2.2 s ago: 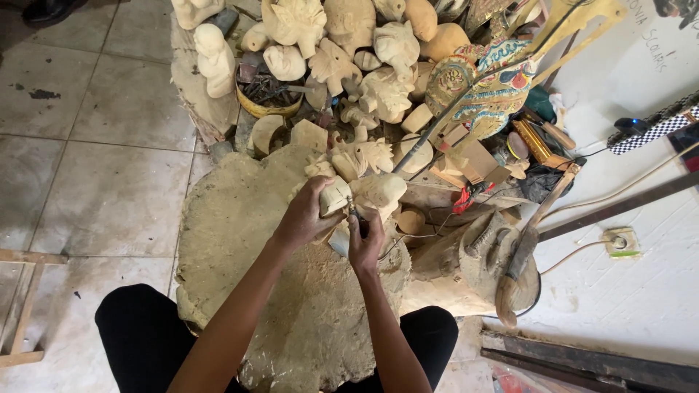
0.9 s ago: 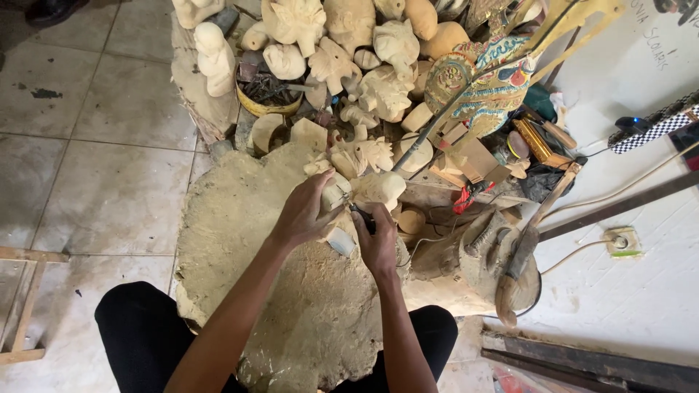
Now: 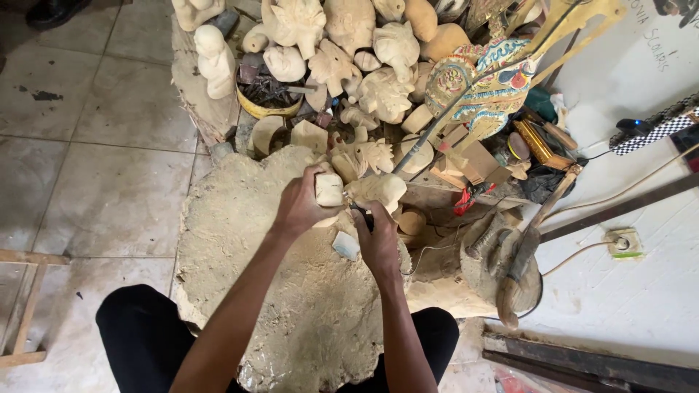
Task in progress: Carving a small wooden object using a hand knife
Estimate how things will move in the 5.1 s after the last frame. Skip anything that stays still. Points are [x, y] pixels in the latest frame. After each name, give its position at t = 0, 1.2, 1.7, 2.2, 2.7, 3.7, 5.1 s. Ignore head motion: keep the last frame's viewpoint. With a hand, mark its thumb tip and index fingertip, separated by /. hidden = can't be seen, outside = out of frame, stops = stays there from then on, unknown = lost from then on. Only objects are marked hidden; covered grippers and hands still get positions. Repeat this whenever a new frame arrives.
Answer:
black-handled carving tool: [363, 214] [359, 220] [360, 220] [355, 222] [349, 226] stops
right hand: [355, 211]/[359, 205] [349, 214]/[351, 208] [354, 217]/[357, 211] [349, 216]/[351, 215] [342, 219]/[345, 219] [352, 219]/[352, 219] [345, 222]/[349, 219]

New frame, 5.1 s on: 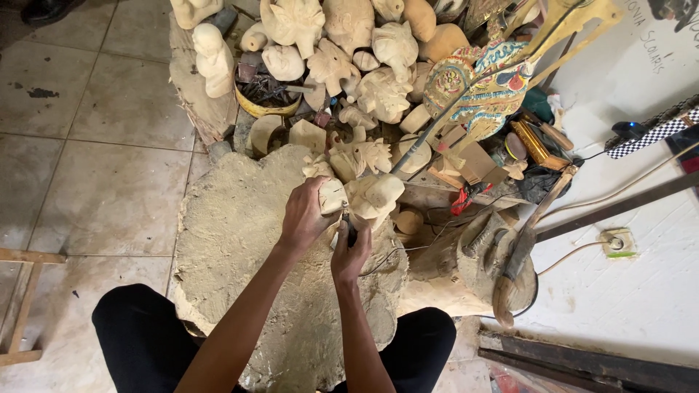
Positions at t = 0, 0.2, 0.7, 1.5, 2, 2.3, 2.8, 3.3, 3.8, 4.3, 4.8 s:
black-handled carving tool: [349, 227] [351, 228] [349, 225] [349, 227] [348, 226] [345, 229] [346, 229] [345, 229] [347, 229] [351, 226] [366, 207]
right hand: [344, 222]/[348, 219] [344, 221]/[347, 220] [344, 221]/[348, 216] [342, 230]/[351, 219] [342, 228]/[345, 223] [336, 228]/[341, 224] [338, 230]/[341, 226] [339, 229]/[341, 223] [338, 229]/[341, 225] [343, 227]/[347, 218] [359, 209]/[367, 197]

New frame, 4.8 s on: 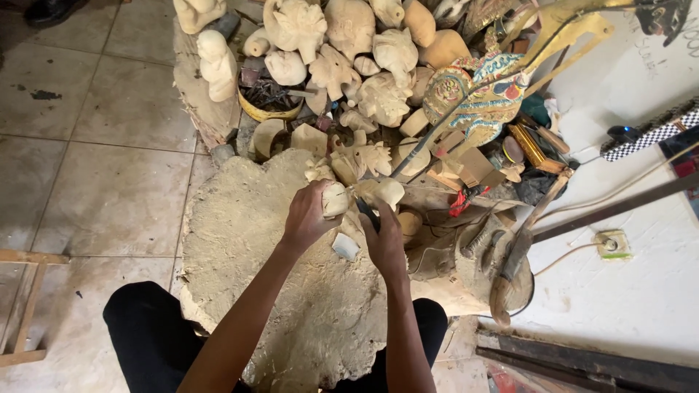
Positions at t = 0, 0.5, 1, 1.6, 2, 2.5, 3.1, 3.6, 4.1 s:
right hand: [361, 213]/[368, 202] [360, 217]/[362, 202] [355, 222]/[360, 209] [354, 227]/[358, 211] [353, 227]/[357, 212] [366, 218]/[365, 210] [356, 216]/[356, 214] stops

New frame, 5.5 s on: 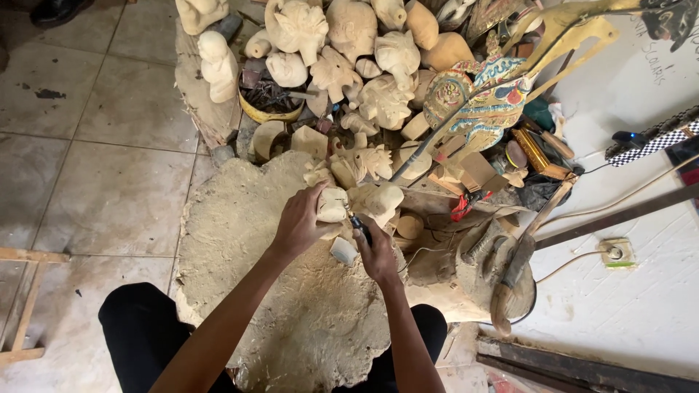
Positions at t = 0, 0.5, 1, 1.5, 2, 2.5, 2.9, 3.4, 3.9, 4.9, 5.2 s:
pale wooden figurine: [331, 206] [329, 207] [324, 210] [328, 202] [332, 199] [336, 202] [331, 197] stops
black-handled carving tool: [358, 226] [355, 230] [365, 225] [371, 220] [373, 207] [360, 209] [368, 205] [358, 205] [358, 207] [352, 209] [353, 209]
left hand: [340, 228]/[326, 182] [337, 225]/[323, 184] [325, 232]/[315, 184] [326, 226]/[314, 189] [327, 223]/[317, 186] [341, 234]/[348, 183] [347, 215]/[335, 169] [347, 204]/[326, 167] [347, 209]/[331, 175] stops
right hand: [354, 231]/[353, 218] [352, 234]/[349, 223] [361, 232]/[358, 221] [367, 226]/[369, 213] [350, 210]/[373, 191] [335, 217]/[353, 194] [370, 212]/[365, 200] [358, 210]/[355, 200] [360, 213]/[357, 210] [355, 215]/[351, 216] [356, 215]/[352, 217]

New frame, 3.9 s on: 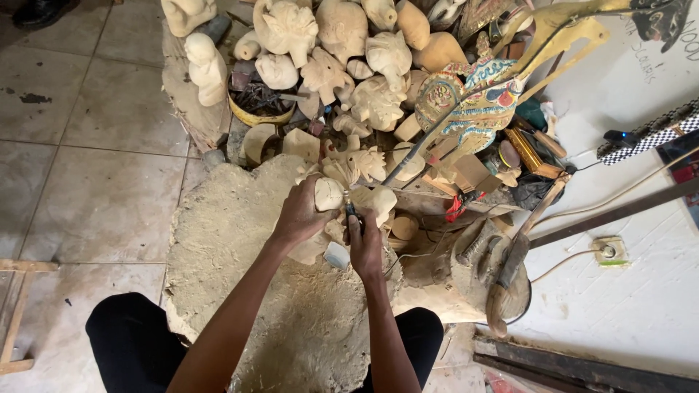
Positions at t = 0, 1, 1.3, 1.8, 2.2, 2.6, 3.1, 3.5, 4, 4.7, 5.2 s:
black-handled carving tool: [352, 212] [346, 214] [346, 213] [344, 213] [345, 213] [345, 213] [346, 213] [346, 213] [346, 213] [343, 214] [337, 217]
right hand: [354, 217]/[350, 214] [349, 219]/[345, 220] [350, 219]/[346, 221] [347, 219]/[342, 222] [347, 219]/[342, 222] [347, 220]/[344, 222] [347, 219]/[344, 221] [348, 220]/[345, 217] [346, 218]/[342, 220] [344, 219]/[341, 220] [336, 223]/[334, 224]

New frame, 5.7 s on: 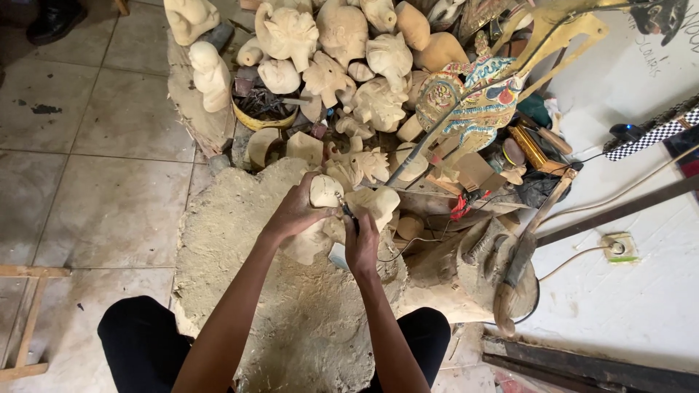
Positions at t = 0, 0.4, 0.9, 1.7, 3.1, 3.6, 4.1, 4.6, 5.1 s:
black-handled carving tool: [348, 213] [344, 215] [343, 210] [342, 211] [343, 211] [359, 219] [351, 225] [347, 230] [343, 227]
right hand: [344, 214]/[348, 213] [340, 217]/[345, 214] [343, 215]/[346, 211] [341, 214]/[345, 210] [343, 214]/[346, 208] [357, 229]/[355, 222] [347, 232]/[352, 215] [352, 254]/[349, 217] [347, 257]/[348, 214]

